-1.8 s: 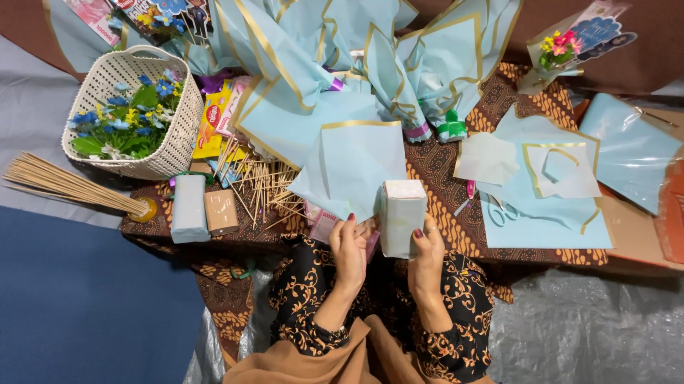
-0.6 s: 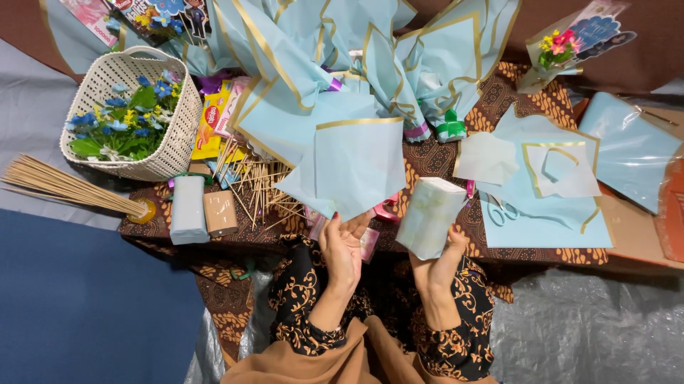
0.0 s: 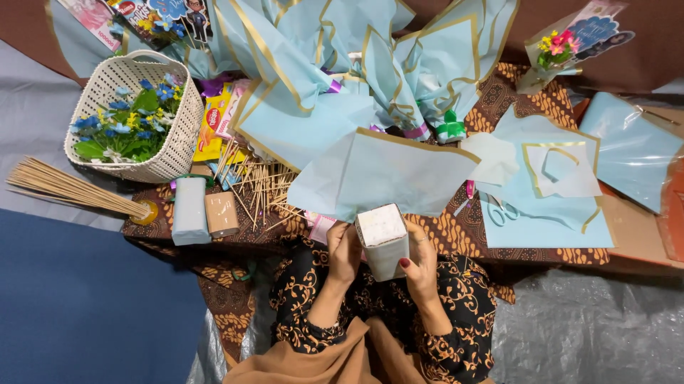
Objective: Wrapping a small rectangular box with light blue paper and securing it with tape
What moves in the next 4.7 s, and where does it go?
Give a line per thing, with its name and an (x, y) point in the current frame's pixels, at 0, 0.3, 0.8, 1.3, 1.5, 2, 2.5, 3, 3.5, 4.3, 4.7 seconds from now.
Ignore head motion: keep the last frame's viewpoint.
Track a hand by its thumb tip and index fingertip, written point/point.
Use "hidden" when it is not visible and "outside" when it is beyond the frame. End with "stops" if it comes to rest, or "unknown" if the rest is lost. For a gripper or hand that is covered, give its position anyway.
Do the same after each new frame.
small wrapped rectangular box with white foam end: (384, 242) (379, 238) (393, 243) (402, 238) (400, 238) (404, 240) (417, 234) (416, 236) (425, 255) (391, 208) (415, 205)
folded light blue paper sheet with gold edge: (382, 176) (369, 168) (400, 177) (418, 181) (419, 181) (424, 179) (459, 182) (470, 183) (473, 181) (465, 180) (479, 182)
left hand: (359, 226)/(370, 236) (342, 224)/(350, 232) (391, 262)/(372, 221) (403, 255)/(382, 214) (395, 252)/(381, 207) (404, 256)/(379, 216) (424, 265)/(397, 215) (427, 261)/(400, 218) (423, 283)/(421, 234) (401, 223)/(371, 189) (430, 219)/(406, 175)
right hand: (399, 261)/(397, 220) (395, 254)/(393, 219) (394, 258)/(413, 210) (406, 253)/(420, 216) (403, 250)/(418, 212) (429, 235)/(431, 220) (451, 226)/(434, 239) (461, 223)/(448, 240) (471, 220)/(465, 235) (464, 217)/(460, 229) (454, 215)/(461, 228)

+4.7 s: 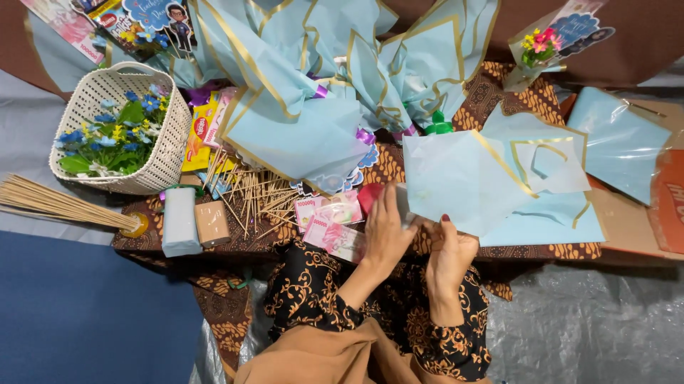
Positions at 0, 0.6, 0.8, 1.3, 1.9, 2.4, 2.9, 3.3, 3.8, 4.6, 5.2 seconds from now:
small wrapped rectangular box with white foam end: (403, 207) (408, 226) (408, 226) (408, 226) (408, 226) (408, 226) (408, 226) (408, 226) (408, 226) (408, 226) (424, 216)
folded light blue paper sheet with gold edge: (465, 181) (453, 183) (440, 188) (432, 193) (450, 196) (447, 190) (449, 198) (471, 191) (483, 187) (504, 191) (519, 195)
left hand: (418, 220)/(392, 177) (397, 210)/(396, 202) (405, 216)/(401, 206) (396, 210)/(396, 205) (381, 207)/(380, 207) (385, 211)/(393, 213) (357, 201)/(367, 201) (352, 209)/(358, 220) (365, 207)/(369, 182) (383, 217)/(391, 210) (426, 236)/(413, 208)
right hand: (441, 215)/(449, 228) (431, 210)/(454, 218) (428, 208)/(426, 222) (414, 216)/(434, 207) (422, 214)/(407, 230) (419, 216)/(417, 225) (435, 221)/(431, 229) (429, 217)/(429, 232) (439, 220)/(438, 228) (468, 222)/(479, 234) (482, 222)/(488, 237)

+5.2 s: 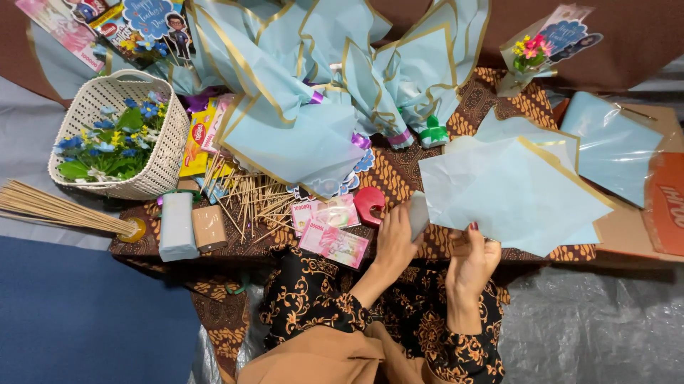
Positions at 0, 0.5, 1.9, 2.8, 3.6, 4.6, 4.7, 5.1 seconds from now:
small wrapped rectangular box with white foam end: (417, 217) (364, 208) (397, 249) (420, 263) (421, 262) (421, 265) (420, 263) (417, 258)
folded light blue paper sheet with gold edge: (510, 195) (526, 204) (439, 183) (465, 201) (466, 195) (472, 192) (478, 198) (479, 208)
left hand: (420, 237)/(408, 209) (346, 202)/(367, 204) (404, 265)/(393, 214) (427, 294)/(410, 226) (431, 292)/(406, 218) (426, 298)/(407, 222) (424, 295)/(407, 223) (425, 290)/(408, 220)
right hand: (474, 222)/(481, 236) (490, 224)/(495, 242) (434, 226)/(423, 230) (452, 221)/(435, 233) (455, 219)/(439, 230) (463, 221)/(442, 233) (463, 221)/(442, 233) (467, 226)/(445, 238)

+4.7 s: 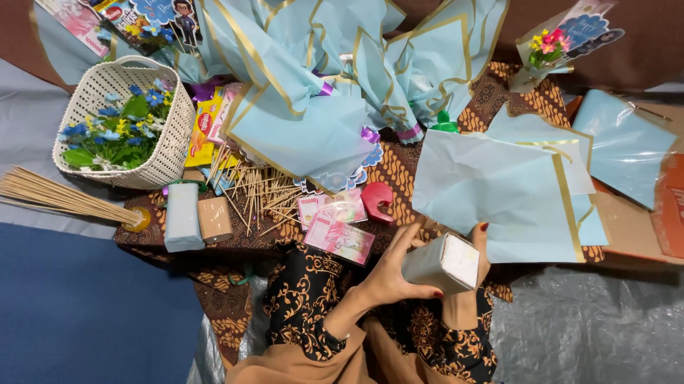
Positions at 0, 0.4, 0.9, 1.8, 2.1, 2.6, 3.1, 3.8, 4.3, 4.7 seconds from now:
small wrapped rectangular box with white foam end: (440, 266) (438, 260) (436, 255) (435, 258) (434, 258) (432, 257) (422, 245) (424, 246) (428, 248) (423, 242)
folded light blue paper sheet with gold edge: (495, 197) (495, 207) (498, 212) (488, 210) (486, 208) (486, 210) (458, 185) (463, 190) (471, 199) (458, 191)
left hand: (437, 295)/(420, 222) (437, 290)/(422, 218) (437, 286)/(422, 221) (436, 289)/(420, 230) (438, 289)/(421, 236) (435, 286)/(419, 238) (426, 270)/(402, 223) (431, 268)/(403, 216) (434, 269)/(419, 229) (431, 260)/(410, 219)
right hand: (478, 221)/(456, 233) (481, 226)/(458, 237) (485, 230)/(462, 242) (474, 226)/(453, 243) (472, 226)/(455, 242) (471, 227)/(451, 246) (448, 230)/(442, 234) (451, 220)/(454, 219) (470, 233)/(456, 239) (456, 227)/(449, 234)

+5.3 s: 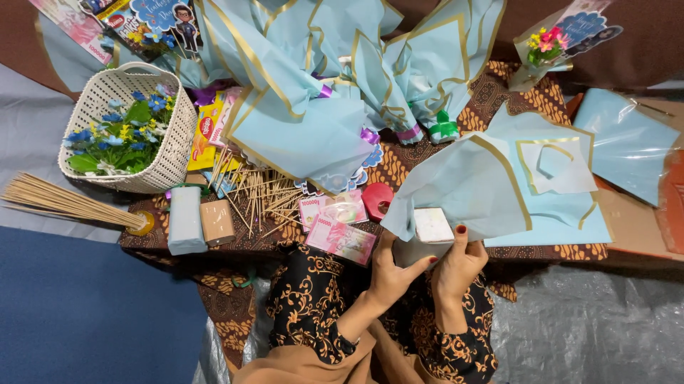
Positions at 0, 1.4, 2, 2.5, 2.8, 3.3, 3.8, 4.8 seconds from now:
small wrapped rectangular box with white foam end: (425, 238) (406, 232) (401, 237) (399, 248) (398, 267) (390, 288) (386, 282) (383, 232)
folded light blue paper sheet with gold edge: (460, 190) (428, 174) (422, 178) (414, 180) (428, 191) (442, 219) (426, 211) (391, 162)
left hand: (435, 258)/(404, 227) (385, 226)/(388, 224) (392, 223)/(378, 202) (393, 230)/(399, 220) (393, 235)/(407, 235) (391, 254)/(401, 260) (380, 245)/(395, 253) (363, 215)/(354, 192)
right hand: (456, 219)/(453, 221) (427, 227)/(421, 248) (427, 231)/(420, 253) (423, 235)/(407, 225) (480, 227)/(443, 225) (438, 188)/(440, 142) (472, 141)/(465, 122) (367, 239)/(393, 201)

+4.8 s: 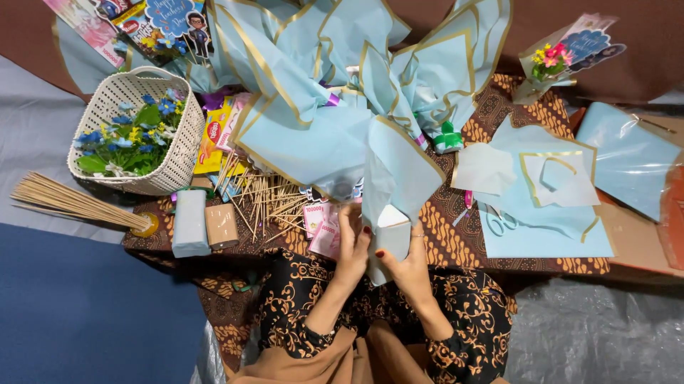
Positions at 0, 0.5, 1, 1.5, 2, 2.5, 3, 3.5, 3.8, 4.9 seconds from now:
small wrapped rectangular box with white foam end: (389, 243) (390, 235) (407, 254) (411, 259) (412, 260) (415, 266) (419, 274) (413, 256) (414, 253) (413, 260)
folded light blue paper sheet with gold edge: (399, 174) (421, 173) (454, 186) (458, 191) (452, 186) (454, 195) (434, 189) (439, 190) (434, 189) (411, 183)
left hand: (370, 225)/(361, 202) (399, 247)/(375, 209) (405, 266)/(391, 213) (409, 277)/(395, 214) (409, 278)/(394, 218) (417, 295)/(413, 240) (417, 302)/(422, 250) (416, 294)/(402, 232) (420, 285)/(399, 231) (416, 284)/(412, 243)
right hand: (373, 250)/(399, 212) (416, 230)/(425, 210) (430, 212)/(424, 232) (422, 194)/(424, 215) (423, 209)/(424, 241) (436, 212)/(434, 250) (416, 198)/(422, 236) (429, 216)/(427, 240) (434, 219)/(431, 237) (427, 209)/(436, 203)

